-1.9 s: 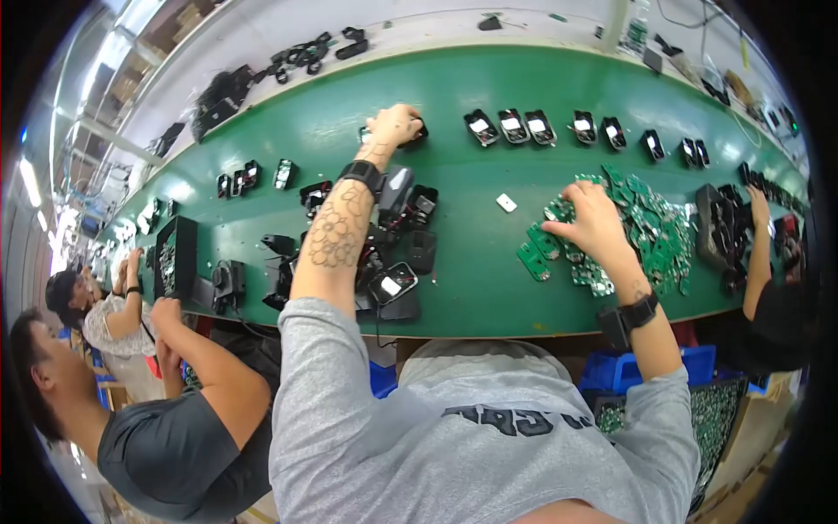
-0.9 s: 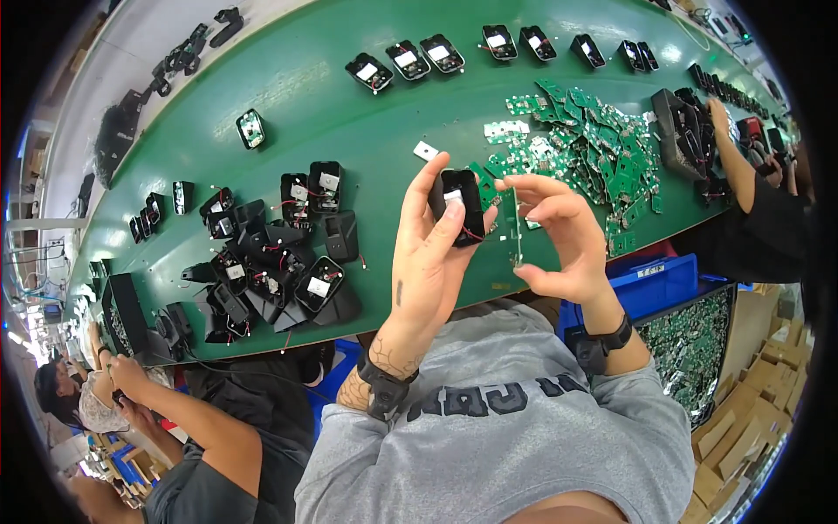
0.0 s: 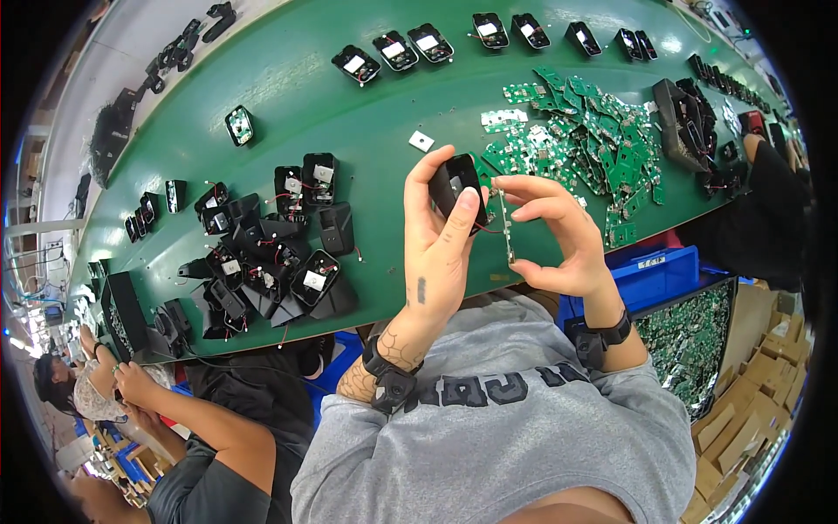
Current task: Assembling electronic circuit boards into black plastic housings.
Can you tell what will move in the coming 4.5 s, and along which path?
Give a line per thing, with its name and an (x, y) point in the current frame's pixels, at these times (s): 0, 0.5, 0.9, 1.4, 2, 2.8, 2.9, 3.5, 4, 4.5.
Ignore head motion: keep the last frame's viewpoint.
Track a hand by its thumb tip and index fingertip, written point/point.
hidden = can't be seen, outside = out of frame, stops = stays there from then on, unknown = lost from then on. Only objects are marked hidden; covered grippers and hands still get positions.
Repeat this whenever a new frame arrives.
black plastic housing: (458, 191) (482, 215) (473, 209) (450, 217) (459, 214) (486, 223) (487, 217) (442, 215) (422, 240) (436, 237)
green circuit board: (505, 227) (502, 225) (488, 209) (478, 212) (492, 217) hidden hidden hidden (430, 237) (445, 229)
left hand: (470, 190)/(445, 149) (490, 217)/(468, 177) (487, 221)/(463, 166) (478, 230)/(450, 183) (485, 229)/(479, 183) (500, 238)/(525, 211) (500, 232)/(525, 203) (459, 253)/(463, 203) (427, 249)/(413, 202) (440, 250)/(435, 203)
right hand: (516, 263)/(515, 215) (518, 241)/(508, 227) (516, 218)/(521, 203) (504, 238)/(508, 225) (520, 241)/(526, 226) (518, 248)/(520, 234) (518, 239)/(518, 228) (473, 226)/(480, 207) (467, 265)/(453, 235) (478, 258)/(466, 221)

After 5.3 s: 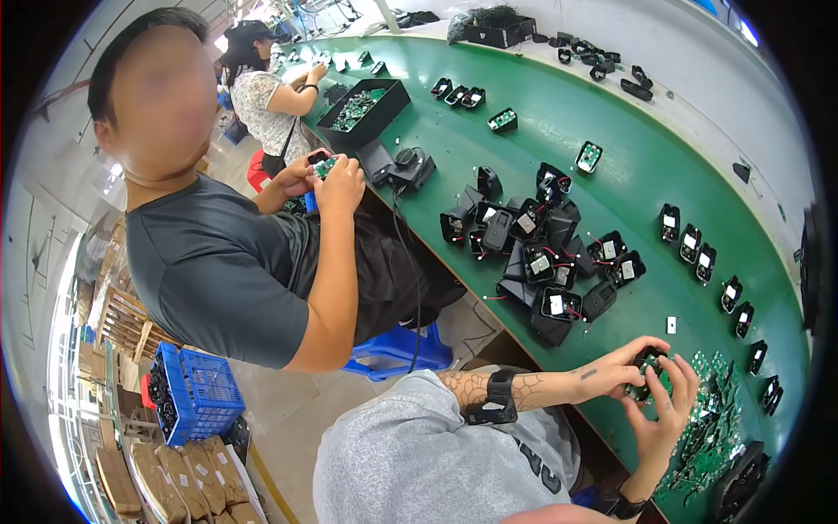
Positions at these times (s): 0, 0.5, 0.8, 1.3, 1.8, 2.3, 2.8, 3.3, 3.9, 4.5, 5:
black plastic housing: (644, 373) (655, 378) (654, 388) (674, 389) (684, 376) (685, 373) (661, 252) (618, 179) (643, 198) (684, 234) (684, 234)
black plastic housing: (669, 221) (669, 221) (669, 221) (669, 221) (669, 221) (669, 221) (669, 221) (669, 221) (661, 206) (666, 353) (654, 376)
green circuit board: (651, 372) (661, 379) (659, 387) (678, 388) (686, 375) (687, 372) (663, 252) (618, 176) (644, 196) (685, 233) (685, 233)
green circuit board: hidden hidden hidden hidden hidden hidden hidden (678, 395) (687, 397) (662, 415) (652, 406)
left hand: (639, 379)/(665, 346) (643, 399)/(671, 348) (636, 407)/(672, 361) (653, 407)/(689, 364) (639, 382)/(666, 339) (641, 379)/(672, 344) (632, 255)/(643, 211) (609, 178)/(607, 160) (663, 198)/(656, 189) (665, 366)/(672, 320) (650, 408)/(673, 351)
right hand: (636, 403)/(653, 370) (644, 404)/(662, 372) (643, 409)/(665, 380) (674, 395)/(689, 374) (661, 376)/(673, 350) (655, 373)/(671, 349) (679, 415)/(701, 386) (665, 412)/(690, 379) (671, 417)/(708, 382) (659, 440)/(672, 393) (643, 430)/(664, 386)

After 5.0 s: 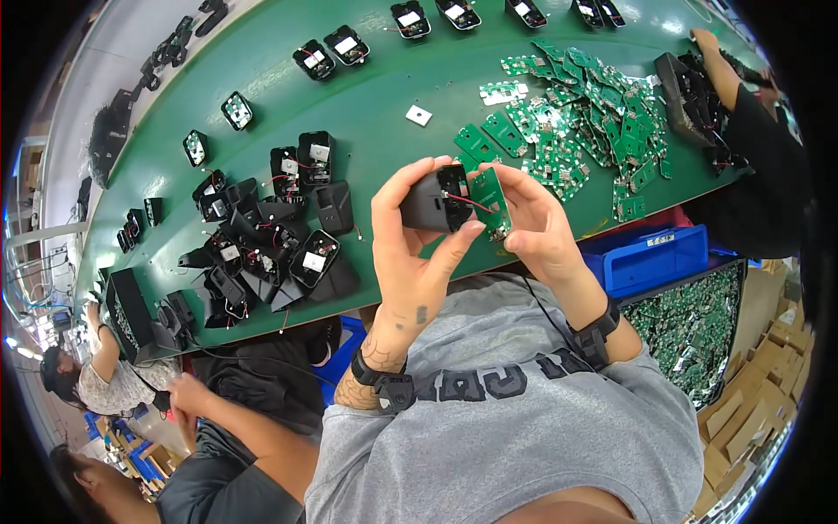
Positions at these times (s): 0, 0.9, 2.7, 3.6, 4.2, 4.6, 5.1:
black plastic housing: (437, 199) (456, 210) (460, 227) (471, 232) (469, 219) (485, 212) (493, 212)
green circuit board: (490, 203) (480, 210) (489, 203) (496, 211) (493, 217) (516, 208) (504, 210)
left hand: (479, 223)/(417, 159) (480, 216)/(456, 170) (479, 218)/(472, 196) (487, 227)/(489, 200) (486, 228)/(470, 188) (490, 238)/(474, 174) (487, 222)/(477, 154)
right hand: (506, 243)/(483, 165) (493, 236)/(488, 208) (501, 231)/(506, 221) (506, 234)/(506, 223) (511, 254)/(510, 214) (524, 251)/(521, 203) (518, 243)/(504, 208)

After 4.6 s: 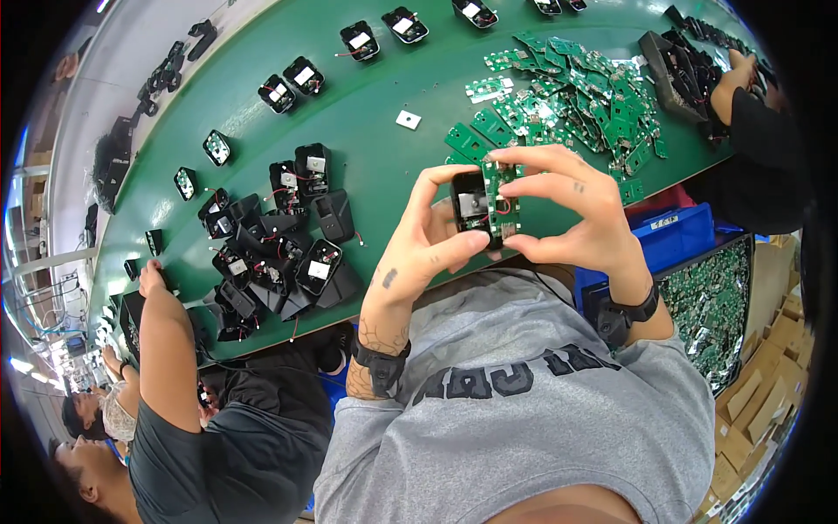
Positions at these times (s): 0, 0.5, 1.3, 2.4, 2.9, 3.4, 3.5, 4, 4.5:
black plastic housing: (471, 207) (478, 206) (488, 214) (260, 137) (237, 129) (229, 136) (228, 138) (217, 149) (217, 149)
black plastic housing: (276, 94) (276, 94) (276, 94) (276, 94) (276, 94) (255, 121) (249, 124) (372, 179) (393, 185)
green circuit board: (503, 200) (491, 203) (489, 214) (258, 134) (237, 125) (229, 133) (227, 136) (217, 149) (217, 149)
green circuit board: (492, 128) (492, 128) (492, 128) (492, 128) (492, 128) (496, 124) (497, 123) (500, 119) (465, 116)
left hand: (484, 233)/(464, 172) (480, 218)/(465, 152) (507, 239)/(463, 152) (288, 154)/(256, 113) (243, 121)/(232, 118) (270, 109)/(259, 107) (260, 112)/(250, 112) (383, 178)/(374, 137) (428, 196)/(399, 147)
right hand: (519, 244)/(510, 195) (513, 236)/(493, 202) (493, 231)/(480, 156) (529, 159)/(515, 120) (502, 144)/(473, 105) (493, 120)/(493, 109) (489, 127)/(493, 107) (491, 136)/(503, 108) (488, 144)/(493, 113)

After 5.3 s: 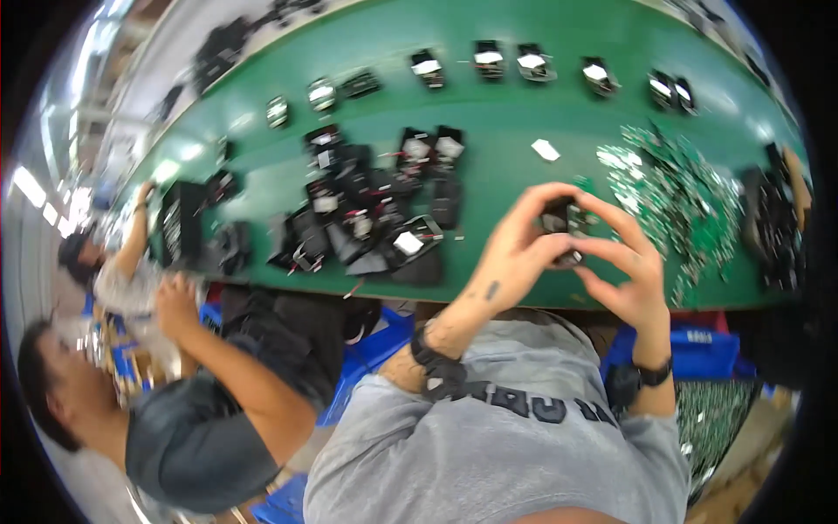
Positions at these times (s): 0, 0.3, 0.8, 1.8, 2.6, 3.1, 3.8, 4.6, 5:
black plastic housing: (560, 231) (546, 247) (541, 244) (559, 245) (550, 252) (550, 255) (559, 248) (583, 258) (598, 259)
green circuit board: (577, 223) (565, 239) (555, 227) (574, 232) (578, 233) (580, 234) (580, 253) (585, 254) (593, 256)
left hand: (563, 237)/(565, 193) (563, 238)/(562, 200) (549, 238)/(542, 194) (561, 240)/(547, 205) (558, 246)/(564, 228) (557, 252)/(568, 237) (558, 257)/(536, 207) (562, 261)/(563, 202) (575, 271)/(566, 207)
right hand: (582, 270)/(576, 244) (563, 273)/(560, 258) (566, 257)/(565, 245) (585, 249)/(590, 244) (569, 256)/(578, 249) (566, 260)/(573, 254) (576, 292)/(576, 245) (574, 284)/(577, 252) (577, 292)/(591, 253)

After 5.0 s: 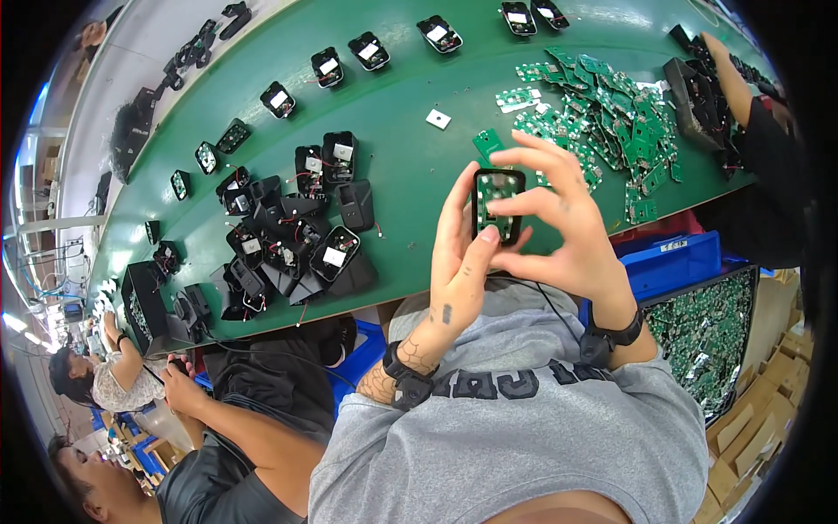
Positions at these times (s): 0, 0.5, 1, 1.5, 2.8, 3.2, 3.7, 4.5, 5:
black plastic housing: (498, 206) (498, 204) (486, 213) (291, 146) (241, 124) stops
black plastic housing: (278, 100) (278, 100) (278, 100) (278, 100) (300, 129) (432, 210) (402, 199) (456, 226) (466, 214)
green circuit board: (498, 204) (502, 206) (490, 217) (291, 144) (237, 123) stops
green circuit board: (488, 144) (488, 144) (488, 144) (488, 144) (512, 148) (495, 139) (496, 163) (471, 212) (486, 194)
left hand: (498, 226)/(473, 166) (489, 222)/(474, 163) (486, 234)/(474, 180) (302, 158)/(279, 120) (291, 129)/(296, 106) (410, 219)/(408, 177) (427, 210)/(374, 170) (472, 220)/(457, 189) (481, 211)/(464, 183)
right hand: (508, 247)/(504, 202) (505, 211)/(493, 166) (492, 225)/(505, 191) (509, 173)/(488, 135) (515, 155)/(524, 135) (501, 161)/(503, 129) (511, 191)/(507, 161) (503, 245)/(489, 230) (508, 210)/(516, 180)

